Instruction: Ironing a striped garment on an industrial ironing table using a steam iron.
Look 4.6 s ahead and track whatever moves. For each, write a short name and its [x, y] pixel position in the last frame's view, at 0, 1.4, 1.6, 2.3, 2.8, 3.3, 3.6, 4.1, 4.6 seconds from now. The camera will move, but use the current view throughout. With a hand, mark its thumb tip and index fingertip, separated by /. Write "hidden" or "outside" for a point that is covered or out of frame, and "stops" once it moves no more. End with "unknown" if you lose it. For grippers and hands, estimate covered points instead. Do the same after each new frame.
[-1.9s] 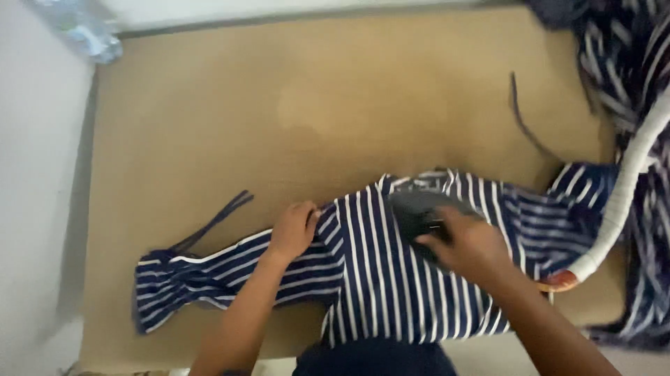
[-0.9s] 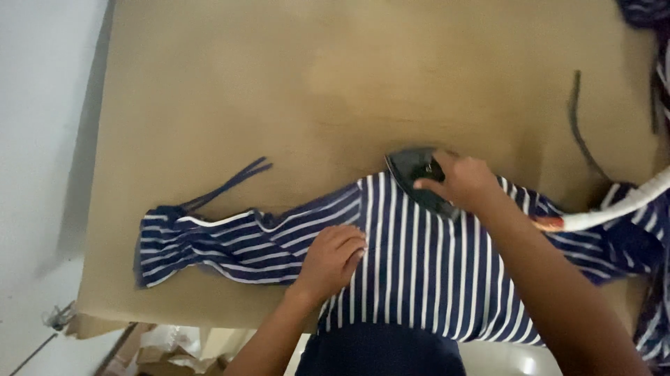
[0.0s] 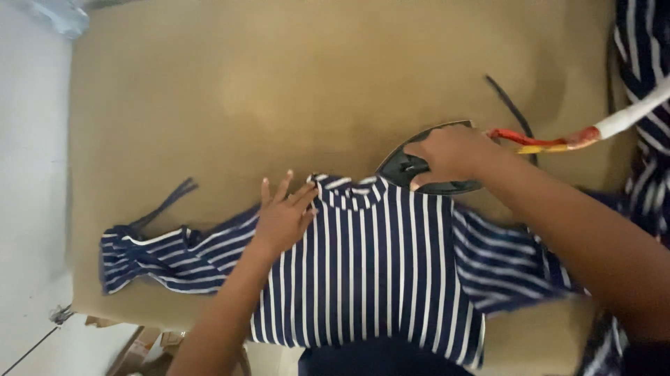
black steam iron: [429, 162] [561, 89] stops
navy and white striped dress: [366, 266] [345, 271] [325, 269] [312, 139] [317, 134] [321, 134] [319, 105] [316, 145] [321, 205]
left hand: [314, 208]/[315, 190] [209, 262]/[190, 253] [205, 266]/[186, 258] outside [235, 62]/[217, 49] outside [212, 12]/[206, 21] [214, 140]/[210, 134] [219, 297]/[214, 271]
right hand: [409, 184]/[407, 150] [480, 305]/[499, 313] [408, 310]/[426, 300] outside [403, 59]/[418, 40] unknown

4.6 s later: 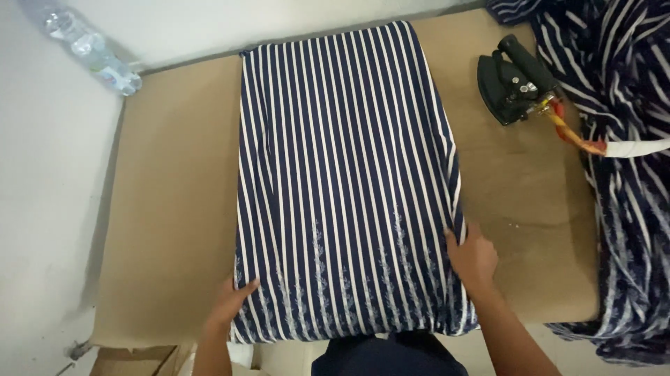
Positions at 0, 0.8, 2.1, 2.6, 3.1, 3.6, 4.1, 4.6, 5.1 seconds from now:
navy and white striped dress: [345, 188] [349, 201] [352, 192] [360, 196] [363, 197] [360, 195] stops
left hand: [260, 279]/[249, 268] [457, 285]/[457, 275] [451, 289]/[438, 283] [447, 288]/[450, 257] [443, 288]/[437, 275] [434, 285]/[424, 282] [435, 285]/[425, 281] stops
right hand: [448, 232]/[464, 226] [499, 264]/[507, 266] [493, 267]/[501, 269] [538, 266]/[546, 271] [530, 272]/[533, 277] [523, 276]/[531, 270] [504, 273]/[512, 273] [516, 269]/[518, 267] [519, 264]/[522, 268]

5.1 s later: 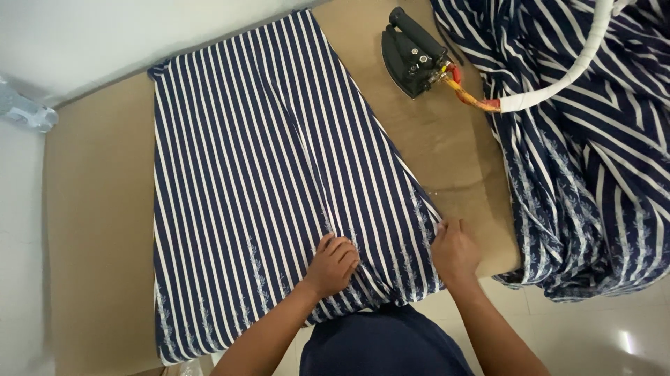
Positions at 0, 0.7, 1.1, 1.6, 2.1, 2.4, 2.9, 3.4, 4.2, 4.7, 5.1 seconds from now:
black steam iron: [412, 55] [412, 55] [412, 55] [412, 55] [412, 55] [412, 55] [412, 55] [404, 59] [432, 234] [421, 200] [426, 194]
navy and white striped dress: [281, 188] [284, 189] [285, 188] [285, 188] [283, 192] [283, 191] [281, 181] [280, 178] [280, 178] [280, 178] [283, 173]
left hand: [364, 262]/[356, 259] [363, 263]/[360, 237] [357, 272]/[354, 237] [351, 272]/[344, 242] [383, 242]/[365, 224] [418, 224]/[417, 191] [422, 204]/[416, 178] [423, 204]/[417, 169] [340, 256]/[343, 238] [360, 154]/[359, 153] [369, 118]/[372, 114]
right hand: [443, 225]/[447, 228] [449, 230]/[459, 226] [457, 226]/[460, 223] [446, 226]/[449, 229] [452, 229]/[455, 229] [454, 227]/[458, 235] [452, 217]/[460, 218] [391, 37]/[413, 32] [421, 225]/[446, 226] [409, 192]/[427, 189] [411, 188]/[424, 185]

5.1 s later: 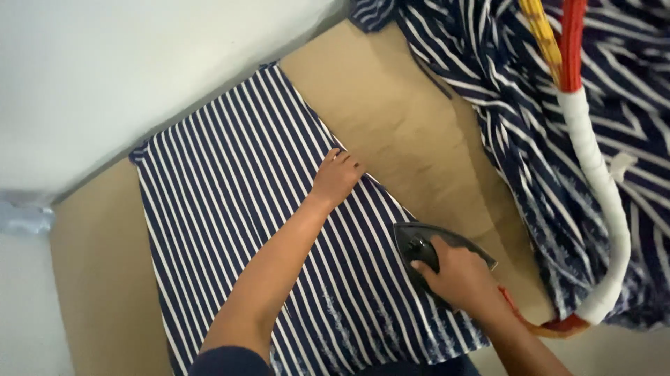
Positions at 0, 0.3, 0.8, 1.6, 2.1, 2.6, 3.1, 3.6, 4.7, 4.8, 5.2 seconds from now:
black steam iron: [434, 259] [437, 260] [436, 261] [431, 256] [431, 255] [430, 254] [431, 254] [410, 213] [307, 103] [294, 94] [304, 119]
left hand: [358, 173]/[360, 168] [355, 178]/[357, 175] [341, 171]/[351, 174] [360, 173]/[360, 163] [341, 163]/[360, 159] [345, 158]/[351, 166] [350, 159]/[358, 162] [351, 149]/[352, 141] [282, 248]/[256, 229] [284, 270]/[255, 255] [283, 276]/[259, 262]
right hand: [415, 265]/[430, 252] [418, 264]/[433, 256] [416, 265]/[432, 245] [408, 258]/[424, 241] [409, 259]/[426, 244] [408, 258]/[426, 245] [409, 258]/[425, 243] [387, 212]/[404, 199] [278, 94]/[297, 85] [264, 82]/[285, 73] [273, 113]/[290, 99]

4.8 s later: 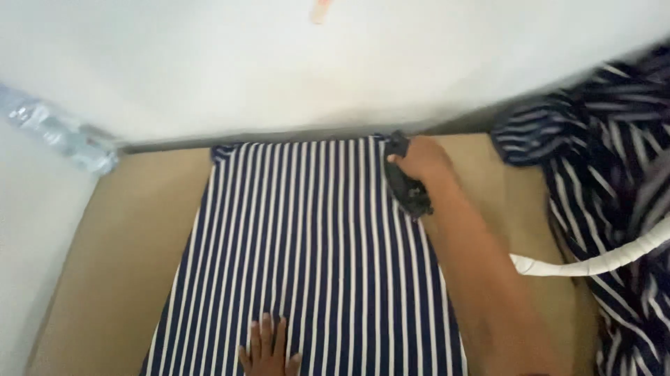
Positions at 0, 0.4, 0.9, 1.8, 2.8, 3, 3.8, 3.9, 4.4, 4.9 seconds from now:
black steam iron: [408, 178] [405, 209] outside [324, 222] outside outside outside stops
navy and white striped dress: [309, 277] [309, 277] [309, 277] [309, 277] [309, 277] [309, 277] [325, 317] [322, 318] [330, 316] [328, 316]
left hand: [302, 342]/[283, 313] [301, 353]/[283, 321] outside/[280, 354] outside outside outside outside outside outside outside
right hand: [389, 156]/[411, 155] [383, 191]/[403, 182] outside [309, 205]/[334, 191] outside outside outside outside outside outside

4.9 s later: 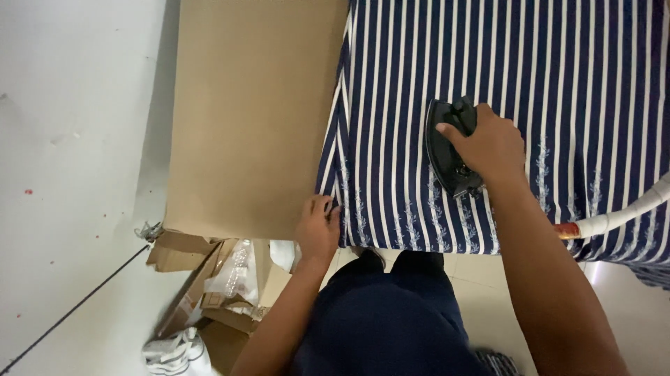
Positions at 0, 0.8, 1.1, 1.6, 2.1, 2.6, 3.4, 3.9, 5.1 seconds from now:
black steam iron: [454, 146] [457, 146] [433, 161] [419, 162] [419, 163] [419, 164] [418, 164] [420, 165] [408, 173]
navy and white striped dress: [492, 89] [491, 91] [494, 88] [479, 100] [475, 102] [472, 98] [475, 93] [480, 88] [473, 83]
left hand: [336, 208]/[332, 201] [337, 201]/[329, 201] [335, 200]/[330, 204] [335, 202]/[330, 205] [301, 203]/[300, 208] [292, 203]/[288, 198] [304, 204]/[300, 204] [311, 216]/[312, 216] [289, 216]/[279, 206]
right hand: [442, 124]/[476, 121] [439, 122]/[473, 121] [409, 143]/[443, 139] [399, 147]/[431, 139] [399, 147]/[433, 138] [399, 146]/[432, 137] [401, 146]/[432, 135] [401, 147]/[432, 134] [389, 158]/[416, 151]

